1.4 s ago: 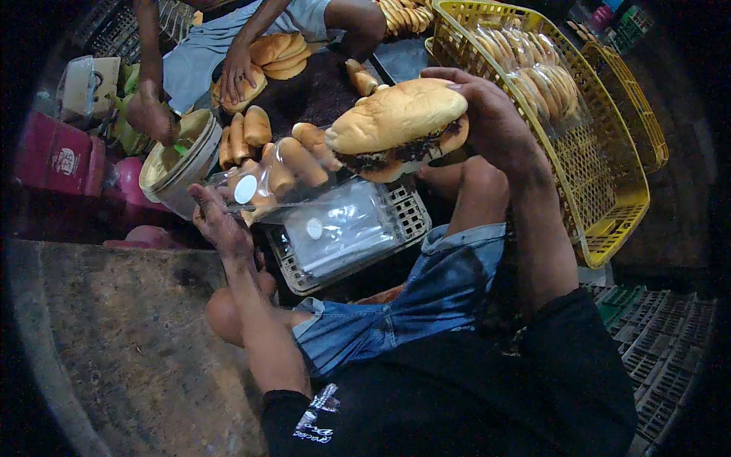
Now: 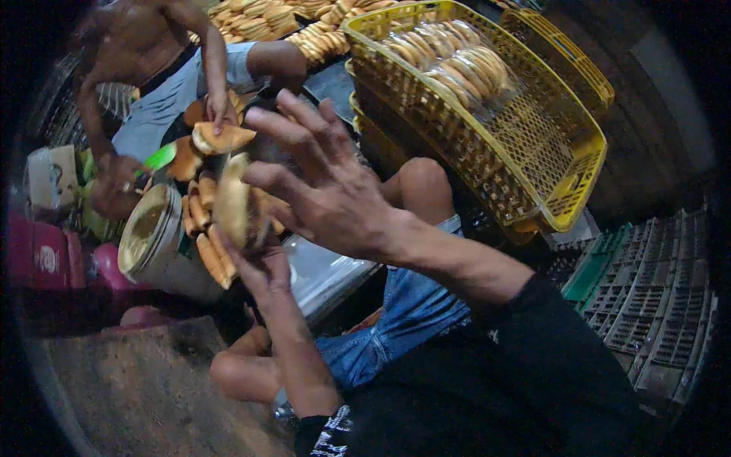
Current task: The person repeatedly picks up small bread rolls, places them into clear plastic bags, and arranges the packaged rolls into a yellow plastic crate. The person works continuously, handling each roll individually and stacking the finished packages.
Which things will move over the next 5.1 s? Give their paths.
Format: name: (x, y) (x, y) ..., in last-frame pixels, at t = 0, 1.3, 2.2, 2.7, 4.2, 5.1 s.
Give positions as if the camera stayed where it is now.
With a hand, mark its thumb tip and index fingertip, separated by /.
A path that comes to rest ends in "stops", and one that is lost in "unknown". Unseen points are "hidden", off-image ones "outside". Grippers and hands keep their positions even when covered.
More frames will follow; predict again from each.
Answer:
clear plastic bag: (326, 272) (274, 218) (260, 176) (279, 187) hidden hidden
chocolate-filled bread roll: hidden hidden hidden hidden (280, 170) (237, 198)
clear plastic bag: hidden (316, 263) (316, 263) (316, 263) (185, 273) (241, 205)
left hand: (211, 226)/(227, 199) (218, 237)/(225, 231) (204, 234)/(221, 202) (247, 226)/(259, 193) (192, 304)/(210, 287) (224, 227)/(237, 207)
right hand: (269, 210)/(253, 177) (323, 183)/(324, 198) (307, 133)/(303, 121) (317, 214)/(285, 185) (301, 188)/(300, 166) (286, 231)/(267, 208)

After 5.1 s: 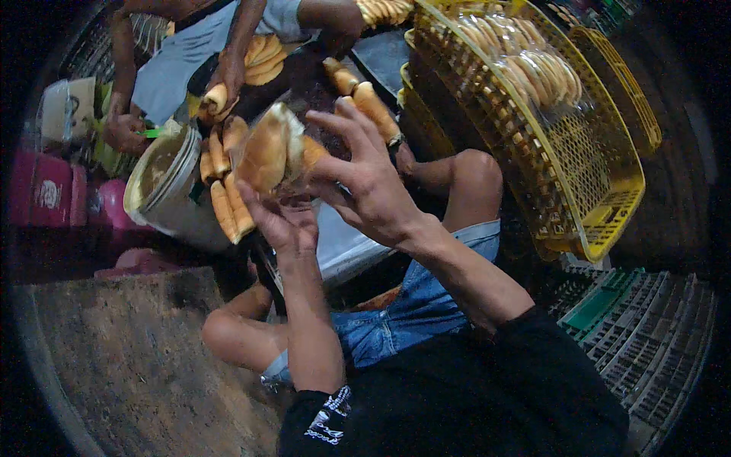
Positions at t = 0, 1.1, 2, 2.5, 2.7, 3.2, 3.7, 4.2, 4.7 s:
chocolate-filled bread roll: (272, 150) (551, 145) stops
clear plastic bag: (274, 158) (551, 145) stops
chocolate-filled bread roll: hidden (313, 152) (403, 139) (377, 123) (322, 114) (312, 118) (320, 118) (341, 136) (244, 194)
clear plastic bag: (345, 242) (335, 225) (264, 182) (259, 190) (254, 180) (286, 176) (220, 198) (286, 156) (248, 197)
left hand: (246, 179)/(264, 158) (339, 215)/(351, 223) (204, 209)/(224, 191) (197, 199)/(216, 196) (203, 215)/(220, 209) (223, 190)/(230, 183) (189, 229)/(214, 210) (206, 184)/(224, 172) (215, 238)/(238, 192)
right hand: (318, 196)/(302, 166) (358, 191)/(362, 186) (446, 114)/(423, 96) (426, 102)/(413, 86) (350, 122)/(354, 97) (321, 154)/(320, 172) (326, 134)/(346, 122) (383, 96)/(388, 77) (282, 208)/(281, 175)

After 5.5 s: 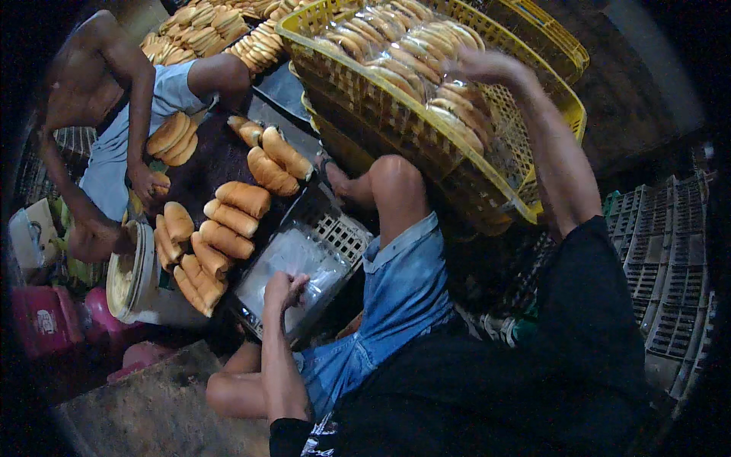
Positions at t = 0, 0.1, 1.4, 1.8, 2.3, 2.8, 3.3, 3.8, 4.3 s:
chocolate-filled bread roll: (243, 199) (243, 199) (289, 177) (310, 137) (303, 194) (303, 212) (306, 172) (310, 160) (346, 164)
clear plastic bag: (291, 274) (291, 276) (207, 244) (192, 257) (171, 275) (171, 257) (176, 238) (177, 273) (197, 228)
left hand: (306, 277)/(299, 292) (308, 270)/(307, 285) (166, 275)/(184, 256) (164, 281)/(175, 271) (157, 277)/(161, 263) (154, 253)/(158, 241) (154, 273)/(160, 237) (140, 271)/(158, 238) (166, 260)/(181, 227)
right hand: (427, 70)/(424, 51) (352, 142)/(353, 128) (296, 131)/(289, 121) (328, 88)/(308, 84) (307, 168)/(301, 164) (306, 185)/(304, 178) (316, 124)/(302, 102) (312, 115)/(297, 101) (341, 107)/(318, 86)

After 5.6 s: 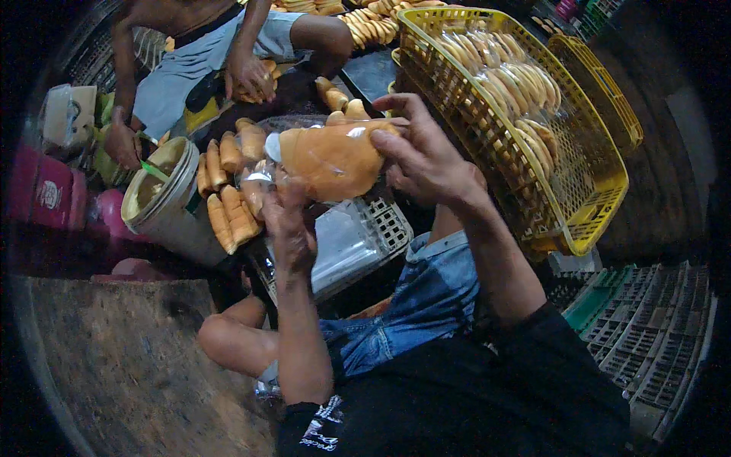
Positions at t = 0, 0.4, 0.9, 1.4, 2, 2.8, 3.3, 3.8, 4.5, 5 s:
chocolate-filled bread roll: (331, 160) (303, 176) (403, 143) (549, 130) hidden hidden hidden hidden hidden hidden
clear plastic bag: (313, 158) (301, 181) (409, 144) (549, 130) hidden hidden hidden hidden hidden hidden
chocolate-filled bread roll: (307, 148) (307, 148) (307, 148) (307, 148) (307, 148) (381, 139) (329, 159) (362, 129) hidden hidden
clear plastic bag: (343, 240) (343, 240) (343, 240) (323, 244) (347, 191) (284, 175) (322, 159) (362, 127) hidden hidden
clear plastic bag: hidden hidden hidden hidden (323, 237) (323, 237) (323, 237) (323, 237) (324, 212) (318, 185)
left hand: (273, 177)/(283, 157) (292, 193)/(294, 174) (342, 172)/(365, 153) (344, 251)/(326, 265) (284, 209)/(316, 204) (216, 196)/(236, 185) (291, 188)/(289, 171) (323, 177)/(334, 152) (354, 218)/(349, 235) (247, 188)/(256, 187)
right hand: (382, 135)/(380, 108) (353, 165)/(359, 134) (414, 186)/(400, 144) (541, 101)/(543, 95) (381, 184)/(375, 190) (412, 124)/(400, 114) (367, 148)/(362, 128) (403, 156)/(392, 103) (378, 191)/(384, 168) (361, 165)/(363, 168)

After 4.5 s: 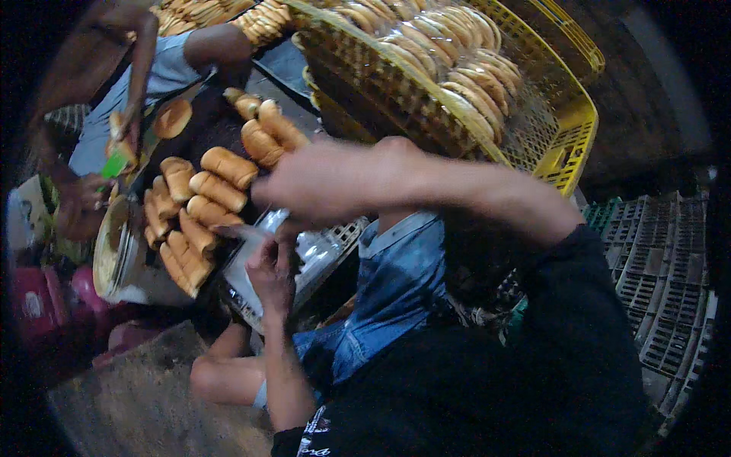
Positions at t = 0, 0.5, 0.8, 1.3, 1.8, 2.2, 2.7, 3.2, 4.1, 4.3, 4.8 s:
chocolate-filled bread roll: (230, 167) (230, 167) (229, 163) (246, 169) (224, 202) (180, 212) (333, 58) (510, 63) hidden hidden hidden
clear plastic bag: (260, 234) (242, 215) (175, 262) (214, 200) (208, 214) (178, 219) (322, 55) (510, 63) hidden hidden hidden
chocolate-filled bread roll: hidden hidden hidden hidden (223, 167) (223, 167) (223, 167) (223, 167) (223, 167) (223, 167) (261, 161)
clear plastic bag: hidden (264, 274) (264, 274) (264, 274) (264, 274) (264, 274) (264, 274) (283, 257) (206, 234) (167, 267) (198, 213)
left hand: (288, 235)/(292, 249) (180, 239)/(190, 232) (158, 294)/(168, 279) (159, 249)/(169, 221) (193, 236)/(178, 225) (173, 257)/(197, 214) (284, 182)/(291, 158) (302, 262)/(293, 281) (168, 251)/(175, 247) (148, 281)/(164, 271) (153, 251)/(166, 228)
right hand: (296, 207)/(297, 178) (275, 181)/(282, 180) (245, 178)/(251, 157) (278, 125)/(270, 112) (246, 166)/(256, 127) (217, 238)/(208, 216) (365, 77)/(364, 37) (504, 48)/(501, 60) (253, 206)/(254, 192) (249, 179)/(249, 158) (300, 112)/(291, 99)

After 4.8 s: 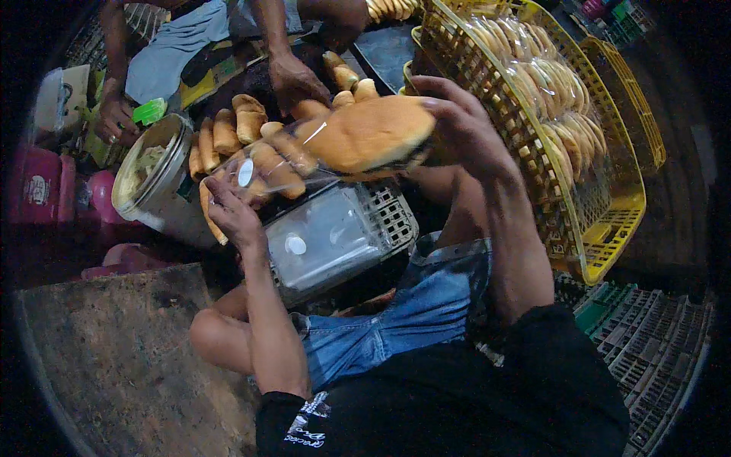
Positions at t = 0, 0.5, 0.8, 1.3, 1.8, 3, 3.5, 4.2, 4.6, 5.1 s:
chocolate-filled bread roll: (368, 135) (301, 161) (571, 73) (613, 148) hidden hidden hidden hidden hidden hidden
clear plastic bag: (286, 160) (302, 166) (571, 73) (613, 148) hidden hidden hidden hidden hidden hidden
chocolate-filled bread roll: hidden hidden (312, 130) (312, 130) (312, 130) (328, 141) (288, 176) (325, 179) (324, 167) (310, 233)
clear plastic bag: (322, 238) (322, 238) (322, 238) (336, 229) (348, 154) (305, 152) (273, 183) (322, 192) (319, 177) (309, 238)
left hand: (203, 181)/(222, 163) (265, 167)/(278, 148) (402, 183)/(397, 176) (373, 226)/(360, 238) (291, 180)/(302, 176) (225, 182)/(239, 162) (264, 188)/(258, 161) (313, 187)/(254, 186) (324, 195)/(306, 198) (252, 199)/(298, 171)
right hand: (423, 106)/(411, 89) (342, 179)/(331, 133) (576, 122)/(587, 93) (438, 155)/(444, 138) (414, 165)/(397, 167) (384, 107)/(380, 88) (327, 163)/(334, 115) (375, 146)/(388, 105) (331, 168)/(347, 149) (335, 188)/(326, 159)

